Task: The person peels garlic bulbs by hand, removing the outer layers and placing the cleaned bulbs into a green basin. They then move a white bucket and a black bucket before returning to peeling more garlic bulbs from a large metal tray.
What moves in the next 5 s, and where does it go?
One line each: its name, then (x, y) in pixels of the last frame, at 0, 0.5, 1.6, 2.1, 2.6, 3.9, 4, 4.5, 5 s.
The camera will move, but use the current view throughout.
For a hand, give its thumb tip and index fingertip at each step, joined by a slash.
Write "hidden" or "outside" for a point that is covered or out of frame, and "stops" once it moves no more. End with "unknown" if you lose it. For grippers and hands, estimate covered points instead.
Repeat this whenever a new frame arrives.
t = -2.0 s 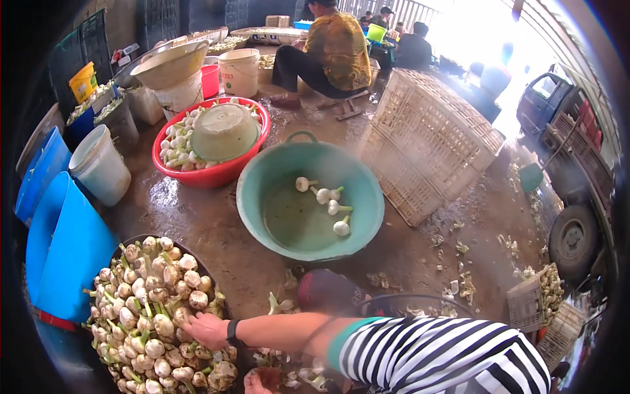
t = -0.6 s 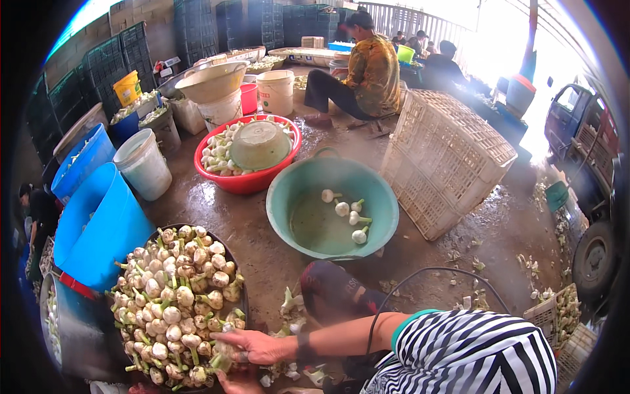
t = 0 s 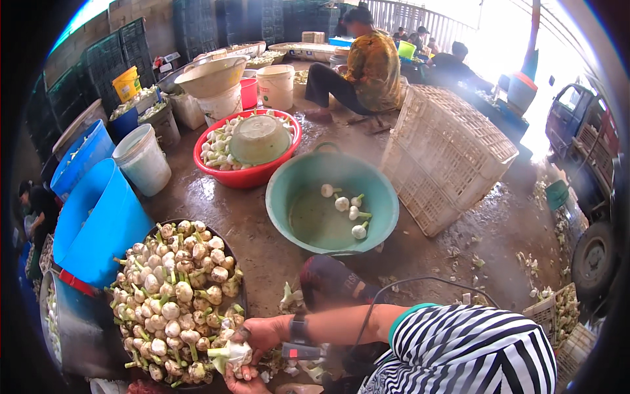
garlic bulb with green stem: (237, 354) (242, 347) (253, 329) (262, 323) (268, 295) (367, 220) stops
garlic bulb with green stem: hidden hidden hidden hidden hidden (215, 296) (211, 299) (233, 350) (235, 353)
left hand: (223, 363)/(233, 371) (247, 364)/(246, 360) (245, 348)/(229, 340) (252, 347)/(252, 343) (256, 344)/(263, 346) (251, 340)/(254, 334) (246, 341)/(250, 332) (234, 358)/(234, 348) (240, 357)/(227, 352)
right hand: (229, 335)/(228, 349) (247, 348)/(224, 335) (246, 346)/(234, 328) (252, 344)/(234, 338) (251, 323)/(234, 304) (216, 303)/(213, 280) (211, 311)/(209, 286) (254, 354)/(221, 343) (250, 359)/(222, 342)

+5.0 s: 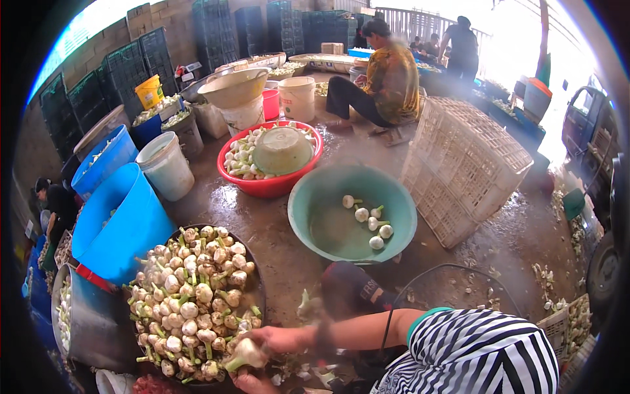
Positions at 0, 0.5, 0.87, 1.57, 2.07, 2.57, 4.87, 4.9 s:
garlic bulb with green stem: (250, 353) (249, 352) (248, 352) (260, 358) (257, 304) (270, 351) (284, 314) (281, 310)
left hand: (254, 357)/(242, 352) (248, 360)/(238, 349) (259, 358)/(245, 351) (261, 360)/(248, 349) (268, 357)/(258, 350) (264, 349)/(266, 348) (267, 347)/(272, 348) (274, 347)/(278, 351)
right hand: (264, 359)/(238, 342) (267, 360)/(236, 338) (273, 359)/(237, 350) (265, 367)/(246, 346) (254, 289)/(246, 294) (264, 348)/(256, 339) (254, 302)/(249, 319) (256, 295)/(249, 315)

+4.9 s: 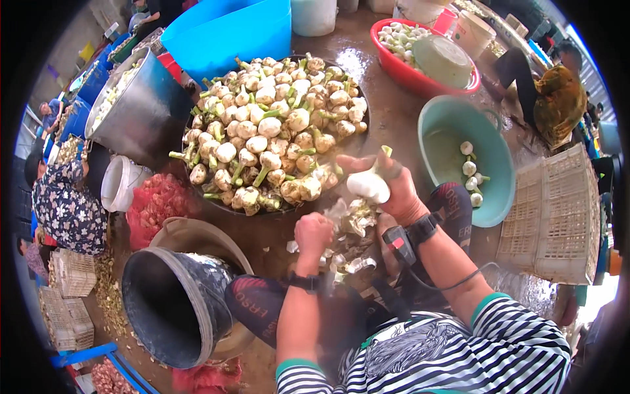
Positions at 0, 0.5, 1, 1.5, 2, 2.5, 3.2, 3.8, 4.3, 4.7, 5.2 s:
garlic bulb with green stem: (368, 185) (362, 175) (352, 190) (350, 195) (460, 140) (484, 170) stops
garlic bulb with green stem: hidden hidden hidden hidden hidden hidden (337, 151) (330, 221) (335, 210) (333, 209) (353, 193)
left hand: (332, 214)/(331, 220) (349, 210)/(344, 208) (333, 201)/(330, 192) (340, 207)/(336, 205) (350, 232)/(352, 221) (362, 232)/(359, 229) (339, 196)/(339, 187) (312, 209)/(314, 200) (316, 210)/(313, 196) (312, 209)/(307, 199) (343, 215)/(343, 207)
right hand: (384, 152)/(355, 165) (381, 149)/(352, 153) (366, 162)/(351, 167) (366, 170)/(350, 178) (452, 122)/(453, 119) (342, 158)/(346, 157) (334, 156)/(339, 141) (348, 230)/(325, 208) (338, 220)/(339, 188) (338, 188)/(338, 180) (363, 167)/(350, 167)

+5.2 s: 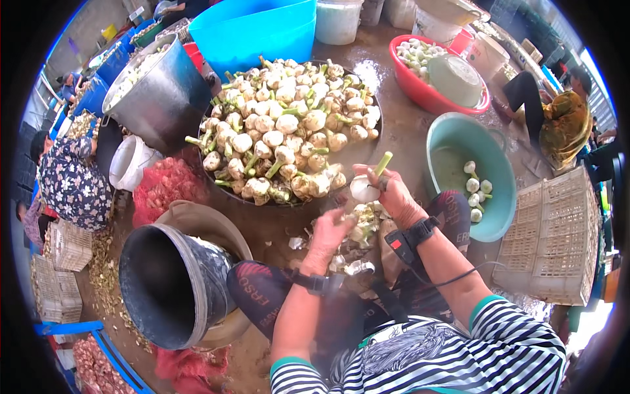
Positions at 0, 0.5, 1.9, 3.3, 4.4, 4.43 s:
garlic bulb with green stem: (364, 189) (364, 209) (458, 151) hidden hidden hidden
garlic bulb with green stem: hidden hidden (344, 147) (339, 199) (363, 199) (364, 198)
left hand: (351, 212)/(351, 205) (355, 211)/(355, 216) (364, 220)/(361, 201) (324, 205)/(316, 194) (346, 201)/(346, 202) (345, 200)/(346, 202)
right hand: (375, 167)/(363, 166) (354, 195)/(350, 197) (360, 149)/(347, 129) (342, 192)/(339, 182) (359, 171)/(348, 181) (362, 166)/(349, 178)

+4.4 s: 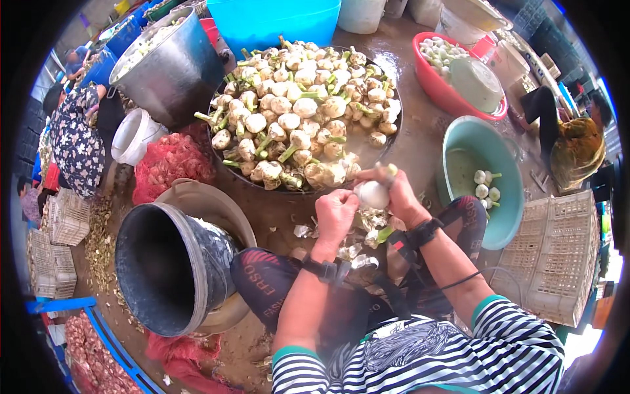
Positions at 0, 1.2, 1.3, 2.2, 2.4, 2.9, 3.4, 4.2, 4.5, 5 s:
garlic bulb with green stem: (373, 194) (398, 171) (437, 155) (452, 187) stops
small garlic bulb with green stem: (377, 139) (377, 139) (377, 139) (368, 143) (366, 144) (347, 194) (347, 199) (371, 173) (365, 186) (371, 202)
left hand: (354, 195)/(354, 197) (359, 196)/(360, 197) (353, 193)/(355, 194) (360, 197)/(363, 198) (350, 185)/(352, 182) (334, 189)/(333, 178) (333, 192)/(329, 177) (334, 201)/(337, 195) (354, 186)/(354, 183) (358, 200)/(362, 205)
right hand: (375, 161)/(360, 173) (387, 170)/(386, 169) (428, 156)/(430, 152) (371, 152)/(372, 142) (367, 149)/(369, 134) (358, 202)/(347, 181) (358, 209)/(341, 194) (376, 153)/(365, 152) (374, 170)/(358, 168) (360, 183)/(353, 189)

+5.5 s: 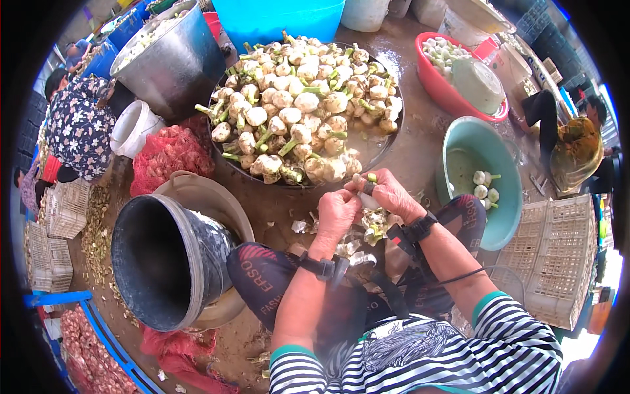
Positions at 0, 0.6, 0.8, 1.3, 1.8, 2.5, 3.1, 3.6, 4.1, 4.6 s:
small garlic bulb with green stem: (369, 198) (379, 180) (329, 178) (163, 267) (188, 275) (197, 253) hidden hidden hidden hidden
black bucket: (171, 261) (171, 261) (171, 261) (171, 261) (171, 261) (163, 261) (117, 358) outside (225, 384) (222, 392)
large garlic bulb with green stem: hidden hidden hidden (325, 178) (325, 178) (325, 178) (325, 178) (325, 178) (320, 172) (353, 183)
left hand: (358, 195)/(361, 202) (382, 192)/(378, 163) (327, 180)/(324, 172) (164, 263)/(160, 258) (190, 277)/(187, 271) (173, 307)/(182, 304) outside outside outside/(235, 387) (240, 255)/(239, 226)
right hand: (355, 178)/(351, 187) (389, 152)/(366, 156) (386, 144)/(355, 144) (354, 183)/(351, 188) (355, 194)/(353, 195) (358, 191)/(356, 194) (354, 168)/(351, 170) (347, 181)/(333, 180) (329, 174)/(325, 157) (357, 181)/(351, 152)

